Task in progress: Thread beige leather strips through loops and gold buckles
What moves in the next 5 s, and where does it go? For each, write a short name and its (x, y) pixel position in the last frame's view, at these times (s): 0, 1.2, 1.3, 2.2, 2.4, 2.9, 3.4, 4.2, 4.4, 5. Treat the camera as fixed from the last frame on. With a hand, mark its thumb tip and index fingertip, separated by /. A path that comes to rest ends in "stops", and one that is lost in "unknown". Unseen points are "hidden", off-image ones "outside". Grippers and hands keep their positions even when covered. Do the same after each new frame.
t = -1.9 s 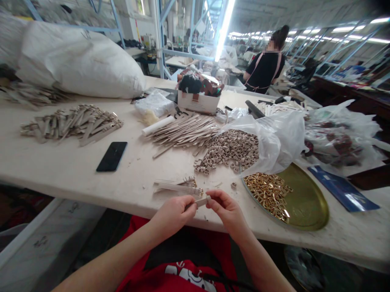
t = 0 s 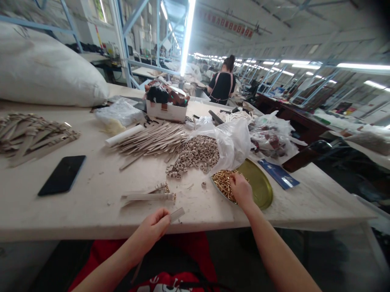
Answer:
beige leather strip: (160, 226) (166, 211) (164, 210) (159, 227) (159, 227) (160, 225) (165, 220) (162, 225) stops
small beige leather loop: hidden (169, 207) (168, 205) (164, 220) (165, 220) hidden hidden hidden hidden hidden
gold metal buckle: (231, 178) (200, 193) (193, 198) (176, 221) (178, 220) (184, 204) (176, 208) (173, 220) (173, 223) (172, 219)
left hand: (175, 216)/(169, 223) (181, 206)/(177, 209) (181, 206)/(178, 205) (178, 218)/(176, 225) (178, 218)/(176, 225) (167, 217)/(166, 226) (175, 211)/(178, 217) (173, 220)/(169, 226) stops
right hand: (230, 179)/(228, 177) (202, 195)/(205, 197) (193, 204)/(197, 206) (174, 215)/(178, 224) (175, 219)/(175, 224) (184, 203)/(183, 200) (179, 206)/(178, 204) (179, 211)/(176, 220) (179, 212)/(177, 221) (176, 215)/(175, 219)

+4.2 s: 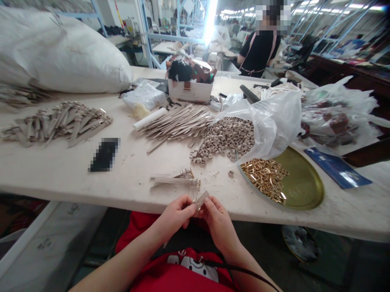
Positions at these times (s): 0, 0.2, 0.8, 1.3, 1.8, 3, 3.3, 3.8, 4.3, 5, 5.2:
beige leather strip: (188, 210) (188, 212) (188, 212) (187, 214) (187, 214) (189, 214) (189, 215) (189, 215) (191, 211) (189, 196) (185, 195)
left hand: (199, 207)/(195, 212) (198, 207)/(195, 213) (200, 207)/(196, 212) (199, 204)/(197, 212) (199, 206)/(196, 214) (199, 210)/(195, 217) (199, 211)/(194, 219) (196, 211)/(194, 220) (199, 211)/(194, 219) (198, 191)/(196, 198) (195, 191)/(193, 198)
right hand: (206, 199)/(202, 207) (205, 200)/(203, 208) (202, 202)/(201, 206) (199, 204)/(201, 206) (202, 202)/(200, 209) (197, 213)/(197, 209) (199, 210)/(197, 208) (199, 208)/(199, 212) (199, 205)/(203, 207) (214, 166)/(211, 166) (203, 167)/(202, 168)

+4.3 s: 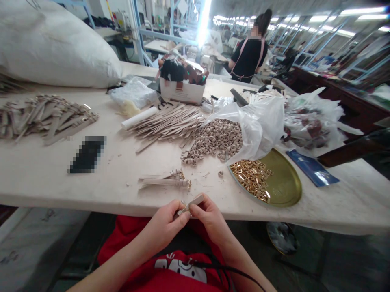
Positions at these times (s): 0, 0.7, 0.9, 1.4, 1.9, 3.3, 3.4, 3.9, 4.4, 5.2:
beige leather strip: (182, 213) (179, 198) (176, 197) (171, 193) (172, 201) (178, 204) (179, 205) (181, 206) (180, 209) (184, 209)
small beige leather loop: hidden hidden hidden hidden hidden (180, 202) (181, 204) (182, 206) (180, 209) (186, 208)
gold metal buckle: (186, 208) hidden hidden hidden hidden (188, 203) (188, 203) (194, 197) (192, 200) (195, 203)
small beige leather loop: hidden hidden (193, 167) (189, 183) (186, 193) (187, 208) (190, 210) (195, 202) (193, 206) (191, 209)
left hand: (190, 213)/(184, 220) (189, 192)/(187, 199) (186, 192)/(184, 199) (181, 186)/(180, 193) (184, 198)/(184, 204) (186, 203)/(181, 201) (187, 205)/(182, 203) (187, 208)/(187, 208) (192, 210)/(189, 209) (188, 211)/(189, 217)
right hand: (190, 206)/(194, 208) (205, 167)/(202, 167) (195, 168)/(194, 169) (189, 179)/(191, 186) (186, 196)/(187, 199) (188, 202)/(190, 203) (190, 199)/(191, 203) (195, 194)/(196, 199) (194, 199)/(196, 204) (188, 211)/(191, 205)

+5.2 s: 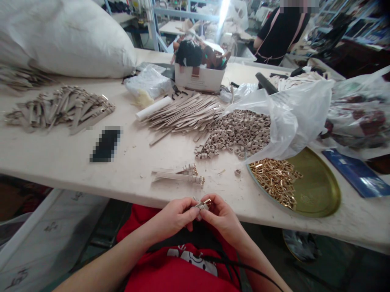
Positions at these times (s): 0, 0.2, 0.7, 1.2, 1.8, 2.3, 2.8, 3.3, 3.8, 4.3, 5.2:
beige leather strip: (196, 208) (196, 209) (188, 212) (191, 214) (197, 221) (197, 222) (197, 227) (193, 206) (175, 181) stops
small beige leather loop: (198, 207) (198, 209) (191, 211) (196, 212) (199, 220) (200, 221) (199, 226) (196, 205) (193, 180) stops
gold metal buckle: (207, 202) (206, 201) (209, 203) (210, 210) hidden hidden hidden hidden (201, 182) stops
small beige leather loop: (203, 208) (202, 207) (198, 209) (199, 212) (202, 217) (205, 221) (202, 226) (200, 206) (197, 180) stops
beige leather strip: hidden hidden hidden hidden hidden hidden hidden hidden hidden (166, 148) (182, 240)
left hand: (200, 211)/(201, 217) (198, 207)/(199, 218) (195, 216)/(197, 207) (201, 217)/(198, 217) (206, 222)/(202, 224) (205, 223)/(200, 225) (203, 230)/(195, 245) (196, 208)/(193, 218) (176, 160)/(176, 158) (160, 148)/(163, 150) (203, 214)/(212, 211)
right hand: (201, 212)/(203, 204) (201, 207)/(203, 202) (203, 204)/(206, 203) (204, 209)/(202, 209) (205, 218)/(201, 221) (209, 215)/(200, 214) (207, 220)/(197, 217) (203, 200)/(195, 200) (207, 177)/(205, 172) (210, 177)/(209, 171) (266, 174)/(266, 168)

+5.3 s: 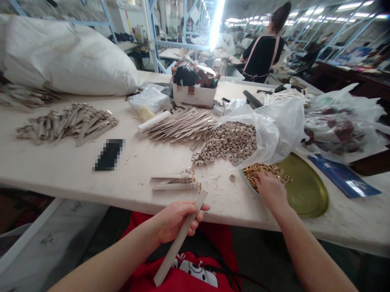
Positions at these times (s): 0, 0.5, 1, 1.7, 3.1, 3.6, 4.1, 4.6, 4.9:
beige leather strip: (182, 236) (181, 211) (181, 230) (191, 231) (187, 213) (186, 222) (192, 204) (195, 199) (197, 197)
small beige leather loop: (232, 178) (232, 178) (232, 178) (232, 178) (212, 189) (203, 209) (200, 197) (195, 196) (192, 195)
left hand: (201, 211)/(208, 208) (194, 185)/(201, 183) unknown
right hand: (257, 178)/(257, 175) (254, 175)/(255, 172) (218, 196)/(216, 198) (244, 177)/(241, 176) (214, 187)/(211, 186) (207, 204)/(204, 203) (213, 197)/(210, 194) (256, 169)/(253, 169) (239, 176)/(239, 176)

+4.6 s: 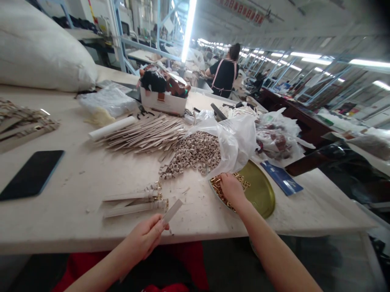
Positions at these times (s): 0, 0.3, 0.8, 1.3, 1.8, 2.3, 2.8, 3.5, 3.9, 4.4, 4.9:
beige leather strip: (156, 228) (159, 225) (143, 229) (152, 239) (152, 233) (150, 232) (151, 237) (153, 236) (155, 237) (157, 237) (157, 242)
small beige leather loop: (157, 224) (153, 224) (146, 223) (157, 234) (155, 228) (153, 229) (154, 232) hidden hidden hidden hidden
gold metal buckle: hidden (205, 192) (175, 223) (172, 227) (169, 230) (167, 232) (167, 236) (178, 218) (178, 219) (167, 229) (167, 237)
left hand: (172, 220)/(167, 232) (172, 215)/(172, 224) (156, 222)/(159, 223) (166, 236)/(167, 243) (165, 231)/(169, 233) (166, 228)/(167, 230) (163, 233)/(163, 238) (163, 229)/(162, 241) (161, 236)/(160, 246) (164, 235)/(165, 245) (170, 236)/(166, 250)
right hand: (222, 181)/(219, 180) (206, 191)/(206, 191) (173, 231)/(172, 212) (163, 241)/(159, 216) (166, 233)/(163, 227) (167, 236)/(165, 224) (160, 252)/(160, 226) (181, 219)/(181, 213) (179, 217)/(176, 212) (170, 224)/(169, 218) (173, 230)/(170, 235)

